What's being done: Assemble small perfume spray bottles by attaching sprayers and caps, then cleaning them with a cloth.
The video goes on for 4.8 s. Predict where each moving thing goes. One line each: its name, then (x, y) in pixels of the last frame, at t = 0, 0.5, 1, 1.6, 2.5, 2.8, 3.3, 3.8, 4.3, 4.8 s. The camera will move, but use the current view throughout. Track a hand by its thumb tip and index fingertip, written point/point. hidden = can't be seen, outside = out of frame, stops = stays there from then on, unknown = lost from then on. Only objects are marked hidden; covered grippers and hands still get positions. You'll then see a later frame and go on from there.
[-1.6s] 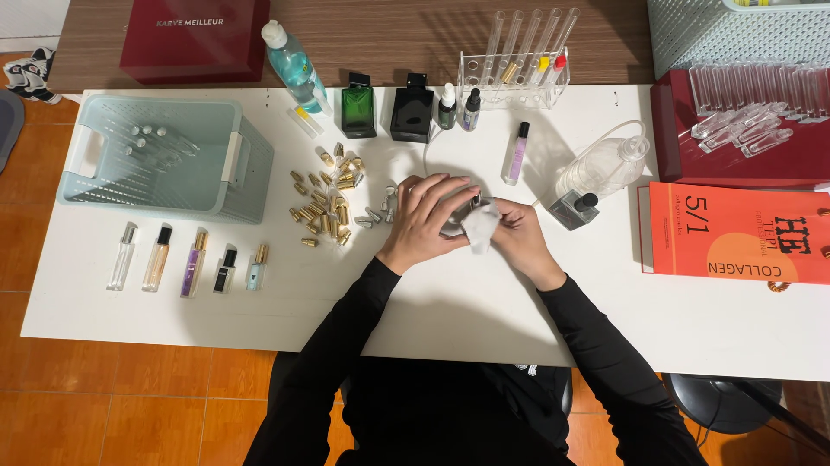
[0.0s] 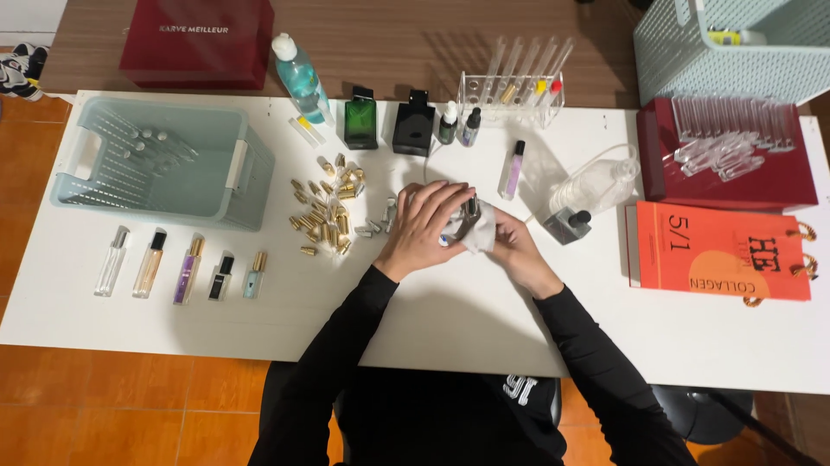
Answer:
right hand: (476, 241)/(468, 211) (475, 241)/(469, 214) (475, 236)/(469, 217) (473, 240)/(469, 212) (474, 239)/(470, 206) (480, 233)/(472, 220) (480, 234)/(471, 217) (484, 234)/(476, 231) (478, 231)/(469, 220) (477, 231)/(469, 224)

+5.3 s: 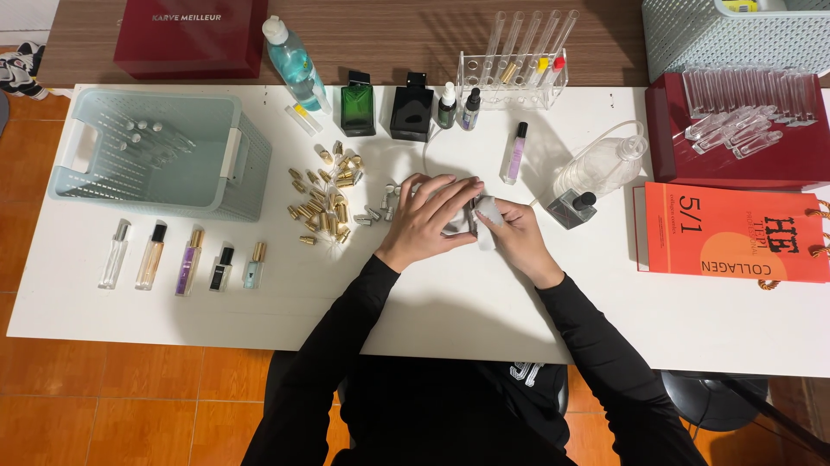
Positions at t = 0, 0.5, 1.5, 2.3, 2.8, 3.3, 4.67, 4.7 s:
right hand: (480, 216)/(473, 214) (481, 223)/(472, 217) (479, 219)/(471, 211) (475, 227)/(469, 192) (474, 227)/(468, 195) (474, 228)/(469, 196) (472, 222)/(465, 204) (472, 221)/(465, 206)

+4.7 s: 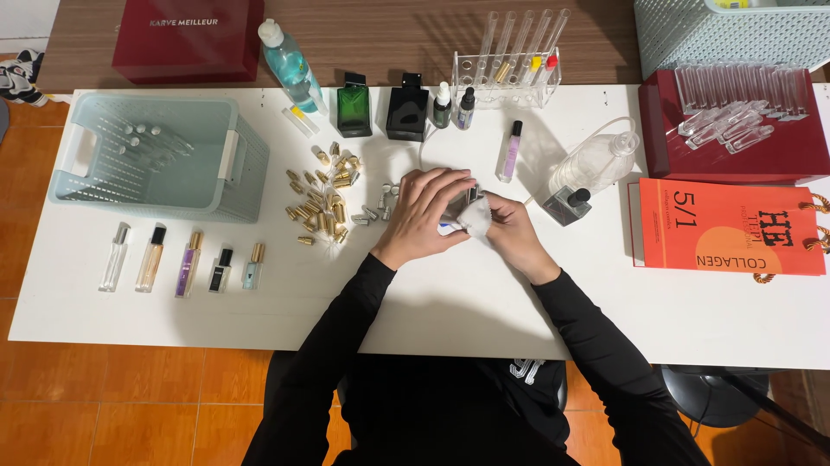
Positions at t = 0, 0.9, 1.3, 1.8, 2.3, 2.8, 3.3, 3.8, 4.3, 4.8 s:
left hand: (467, 231)/(470, 182) (471, 231)/(454, 178) stops
right hand: (469, 220)/(462, 206) (465, 224)/(459, 200) (459, 231)/(457, 191) (467, 223)/(458, 201) (470, 217)/(465, 212) (468, 225)/(462, 195) (462, 225)/(455, 188) (461, 227)/(456, 197) stops

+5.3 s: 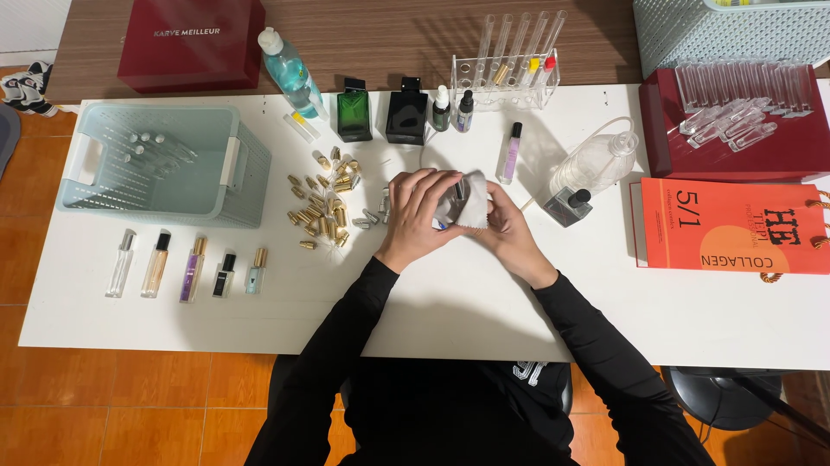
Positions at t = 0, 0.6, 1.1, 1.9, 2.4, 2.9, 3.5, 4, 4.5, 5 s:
small clear glass perfume bottle: (459, 195) hidden hidden hidden hidden (461, 199) hidden hidden hidden (481, 233)
white cleaning cloth: (473, 203) (466, 203) (471, 214) (475, 210) (467, 218) (465, 222) (466, 218) (467, 215) (467, 209) (487, 216)
left hand: (469, 225)/(456, 175) (465, 232)/(459, 180) (470, 229)/(468, 187) (457, 225)/(464, 185) (460, 231)/(465, 191) (468, 235)/(459, 182) (465, 239)/(465, 192) (463, 237)/(464, 190) (467, 240)/(464, 191) (493, 268)/(482, 196)
right hand: (464, 228)/(468, 185) (479, 209)/(474, 208) (471, 217)/(464, 217) (472, 220)/(465, 219) (468, 223)/(461, 213) (466, 232)/(457, 217) (467, 220)/(460, 217) (466, 221)/(460, 202) (468, 220)/(463, 195) (489, 213)/(478, 220)

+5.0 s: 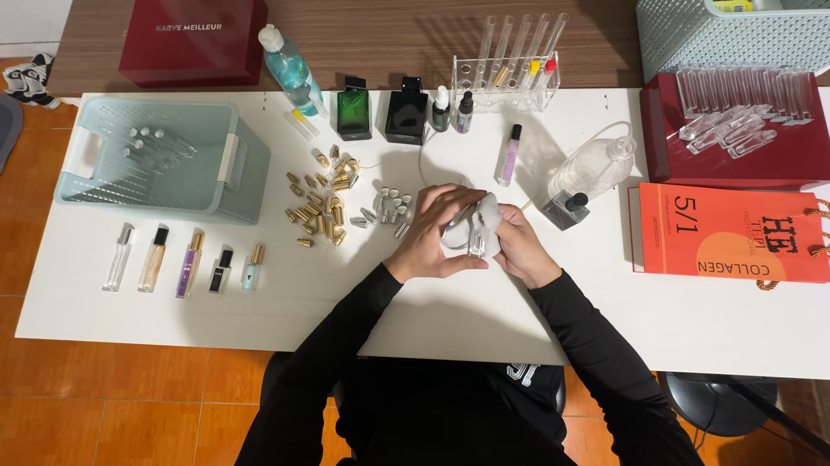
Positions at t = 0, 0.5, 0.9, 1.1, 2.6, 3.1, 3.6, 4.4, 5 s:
left hand: (488, 268)/(478, 196) (488, 263)/(472, 196) (488, 263)/(477, 201) (487, 264)/(473, 200) (479, 257)/(479, 201) (483, 262)/(474, 201) (483, 263)/(472, 197) (477, 259)/(470, 198) (475, 256)/(471, 200)

